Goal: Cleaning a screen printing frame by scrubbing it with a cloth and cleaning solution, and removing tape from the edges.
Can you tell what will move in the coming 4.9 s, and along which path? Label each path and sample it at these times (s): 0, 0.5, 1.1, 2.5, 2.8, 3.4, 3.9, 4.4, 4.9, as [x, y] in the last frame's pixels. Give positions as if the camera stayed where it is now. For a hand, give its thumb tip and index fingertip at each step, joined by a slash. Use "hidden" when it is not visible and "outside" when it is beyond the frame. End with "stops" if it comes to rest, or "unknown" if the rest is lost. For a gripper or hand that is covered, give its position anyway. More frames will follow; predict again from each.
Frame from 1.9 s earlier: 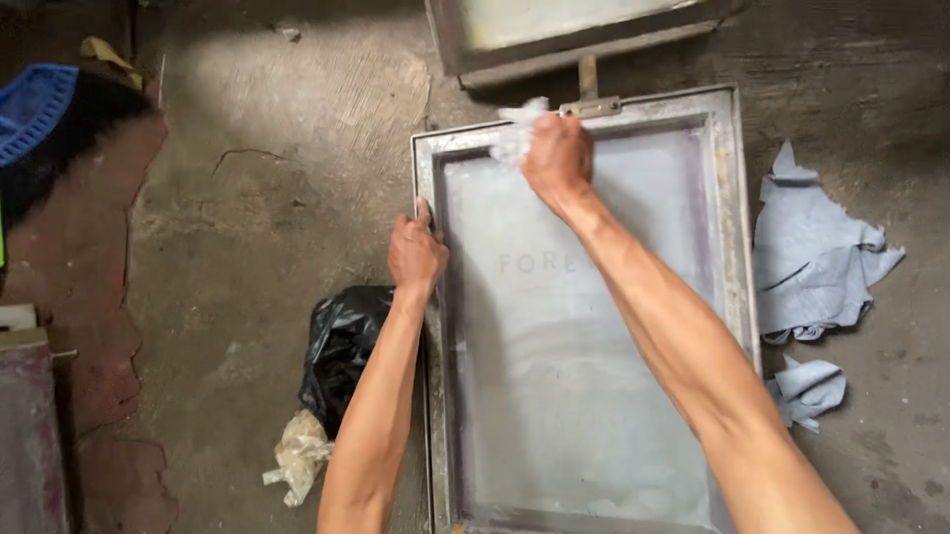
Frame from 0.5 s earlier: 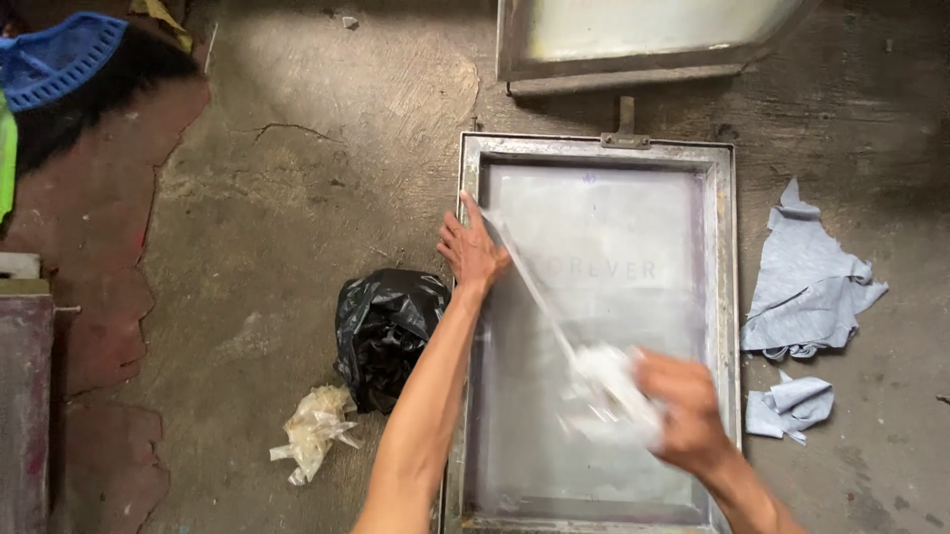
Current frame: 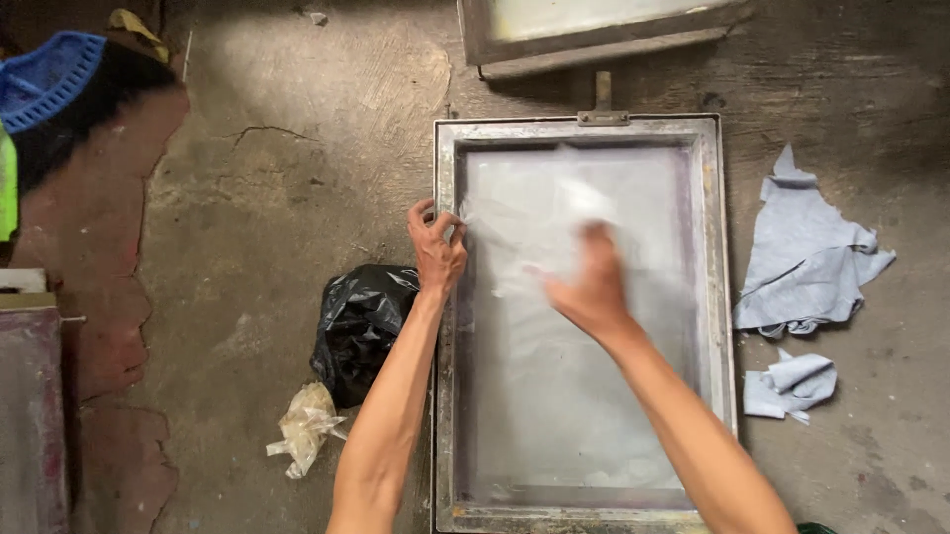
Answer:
crumpled clear-white tape wad: [586, 208] [471, 251] [697, 494] outside outside [245, 501] [285, 449] [250, 489] [271, 465]
left hand: [465, 224]/[458, 225] [449, 226]/[446, 207] [481, 262]/[486, 253] outside/[311, 526] [290, 533]/[279, 527] [261, 506]/[232, 495] [330, 436]/[305, 415] [286, 511]/[286, 508] [265, 451]/[272, 450]
right hand: [544, 269]/[562, 236] [476, 258]/[479, 267] [688, 485]/[679, 462] outside/[367, 515] outside/[321, 511] [353, 515]/[361, 503] [304, 468]/[322, 458] [298, 495]/[316, 476] [298, 502]/[319, 474]

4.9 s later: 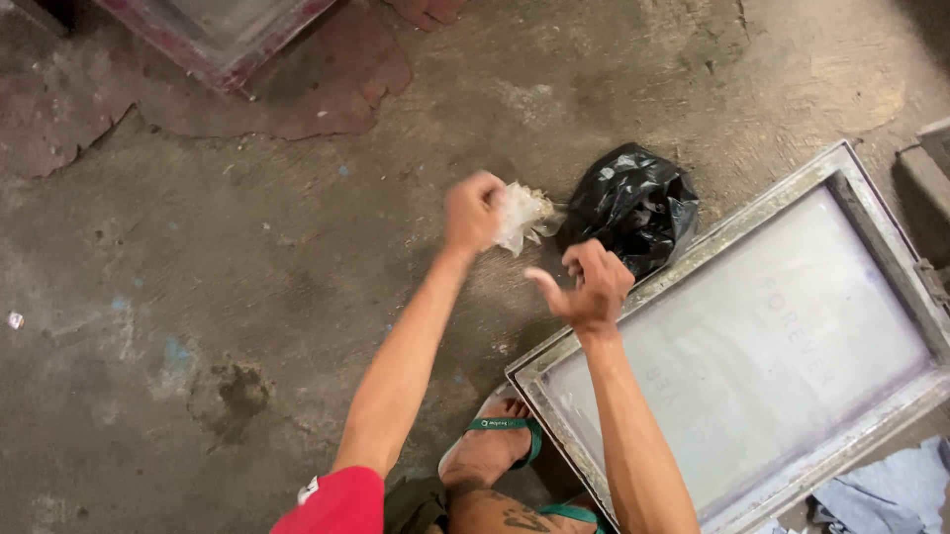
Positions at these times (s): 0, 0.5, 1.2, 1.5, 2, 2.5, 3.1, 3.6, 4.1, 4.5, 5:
crumpled clear-white tape wad: [515, 215] [525, 218] [557, 243] stops
left hand: [503, 199]/[506, 204] [518, 238]/[516, 220] [589, 437]/[601, 406] [588, 433]/[596, 399] [588, 428]/[590, 391] [544, 424]/[569, 415] [552, 458]/[561, 455] outside outside outside outside
right hand: [526, 263]/[562, 264] [709, 315]/[724, 330] [662, 515]/[694, 526] [670, 529]/outside outside outside outside outside outside outside outside

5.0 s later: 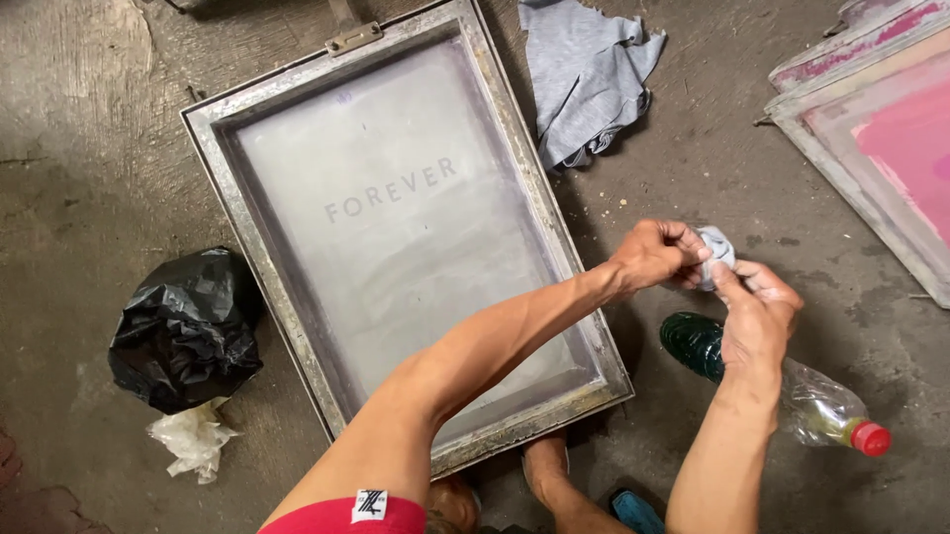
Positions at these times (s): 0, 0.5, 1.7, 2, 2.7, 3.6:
triangular blue-grey cloth piece: [714, 255] [867, 268] [495, 269] [517, 281] [522, 289] [516, 295]
ragged blue-grey cloth strip: [710, 261] [662, 231] [640, 232] stops
red-capped plastic bottle of green liquid: [779, 386] [779, 386] [742, 337] [694, 321] [630, 427] [646, 449]
left hand: [704, 253]/[701, 260] [627, 269]/[628, 252] [539, 329]/[546, 306] [557, 343]/[568, 328] [469, 343]/[469, 332] [435, 333]/[435, 326]
right hand: [717, 261]/[725, 263] [913, 320]/[882, 354] [764, 347]/[813, 359] [683, 326]/[713, 276] [561, 390]/[599, 358] [603, 431]/[623, 383]

